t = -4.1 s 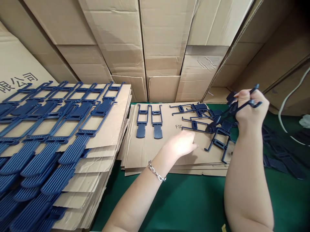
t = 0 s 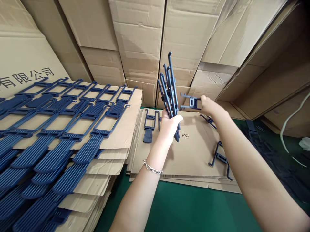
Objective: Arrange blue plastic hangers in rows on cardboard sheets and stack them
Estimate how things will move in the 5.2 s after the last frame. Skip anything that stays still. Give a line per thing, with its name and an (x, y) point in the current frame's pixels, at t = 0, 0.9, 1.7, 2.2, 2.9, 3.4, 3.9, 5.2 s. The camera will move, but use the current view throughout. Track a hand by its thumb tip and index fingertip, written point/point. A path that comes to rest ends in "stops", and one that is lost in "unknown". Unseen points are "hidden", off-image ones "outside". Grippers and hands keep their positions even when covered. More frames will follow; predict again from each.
bundle of blue plastic hangers: (170, 97) (193, 110) (172, 105) (157, 80) (132, 66) (139, 64) (128, 60) (184, 109)
small blue plastic hanger: (194, 102) (199, 108) hidden hidden hidden hidden hidden (193, 123)
small blue plastic hanger: (209, 121) (209, 121) (209, 118) (209, 109) (185, 140) (182, 131) (179, 129) hidden
left hand: (181, 117)/(175, 112) (204, 125)/(192, 116) (186, 116)/(178, 113) (173, 110)/(163, 102) (153, 104)/(138, 91) (158, 104)/(145, 87) (159, 100)/(143, 88) (192, 124)/(185, 116)
right hand: (201, 111)/(200, 101) (205, 103)/(189, 112) (204, 119)/(211, 112) (210, 119)/(215, 110) (189, 138)/(193, 130) (178, 150)/(177, 140) (177, 148)/(175, 138) (199, 136)/(194, 130)

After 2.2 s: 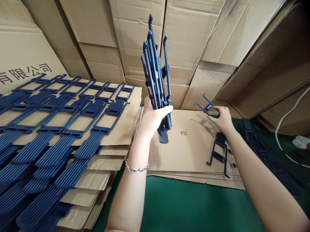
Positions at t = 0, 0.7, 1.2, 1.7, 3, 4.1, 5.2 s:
bundle of blue plastic hangers: (157, 77) (132, 63) (140, 61) (129, 57) (183, 107) (204, 107) (153, 84)
small blue plastic hanger: (207, 107) (183, 138) (179, 128) (177, 127) hidden (180, 123) (180, 123)
left hand: (172, 107)/(163, 99) (153, 102)/(138, 88) (158, 101)/(145, 84) (159, 97)/(143, 85) (190, 122)/(183, 114) (207, 131)/(202, 119) (169, 106)/(158, 100)
right hand: (208, 117)/(212, 108) (187, 136)/(191, 128) (176, 147)/(176, 137) (175, 145)/(174, 135) (197, 133)/(192, 128) (211, 135)/(204, 135) (194, 137)/(196, 135)

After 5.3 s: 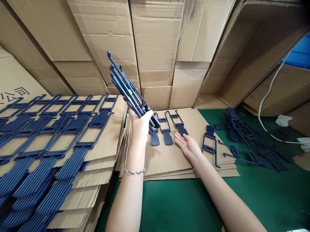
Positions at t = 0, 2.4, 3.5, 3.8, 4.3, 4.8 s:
bundle of blue plastic hangers: (133, 93) (151, 109) (175, 117) (171, 117) (152, 117) hidden
small blue plastic hanger: (210, 144) hidden (189, 124) stops
small blue plastic hanger: hidden hidden (182, 118) (186, 117) (209, 125) (202, 124)
left hand: (151, 111)/(141, 107) (162, 114)/(160, 115) (185, 130)/(184, 126) (183, 130)/(182, 124) (164, 119)/(162, 120) unknown

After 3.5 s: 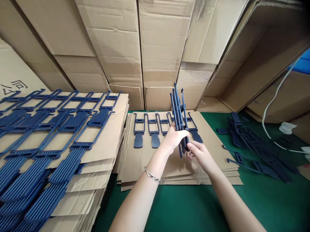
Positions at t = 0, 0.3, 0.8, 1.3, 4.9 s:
bundle of blue plastic hangers: (179, 119) (175, 119) (154, 118) hidden hidden
small blue plastic hanger: (185, 121) (190, 119) (212, 129) (205, 127) (198, 129)
left hand: (189, 133)/(187, 129) (186, 133)/(185, 127) (166, 121)/(164, 122) unknown
right hand: (186, 143)/(185, 150) (194, 139)/(189, 143) (217, 139)/(222, 139) (209, 137)/(214, 137) (131, 204)/(147, 200)

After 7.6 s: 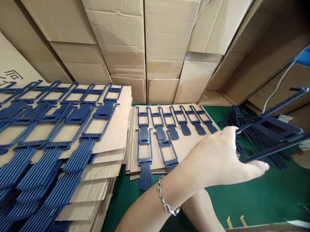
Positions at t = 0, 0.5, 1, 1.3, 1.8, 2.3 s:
large blue plastic hanger: (269, 132) (265, 134) (236, 124) (223, 127) (197, 137) (183, 154)
left hand: (274, 165)/(241, 139) (272, 162)/(242, 138) (247, 142)/(215, 120) (241, 137)/(210, 129) (193, 122)/(186, 131) (155, 109)/(154, 113)

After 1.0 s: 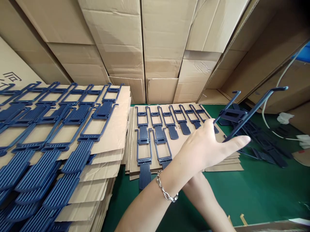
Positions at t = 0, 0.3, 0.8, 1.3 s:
large blue plastic hanger: (235, 122) (222, 126) (196, 137) (182, 154)
left hand: (245, 141)/(213, 119) (240, 136)/(208, 128) (191, 121)/(185, 130) (154, 109)/(152, 113)
right hand: (178, 173)/(178, 175) (195, 159)/(192, 162) (204, 155)/(197, 154) (192, 167)/(187, 166)

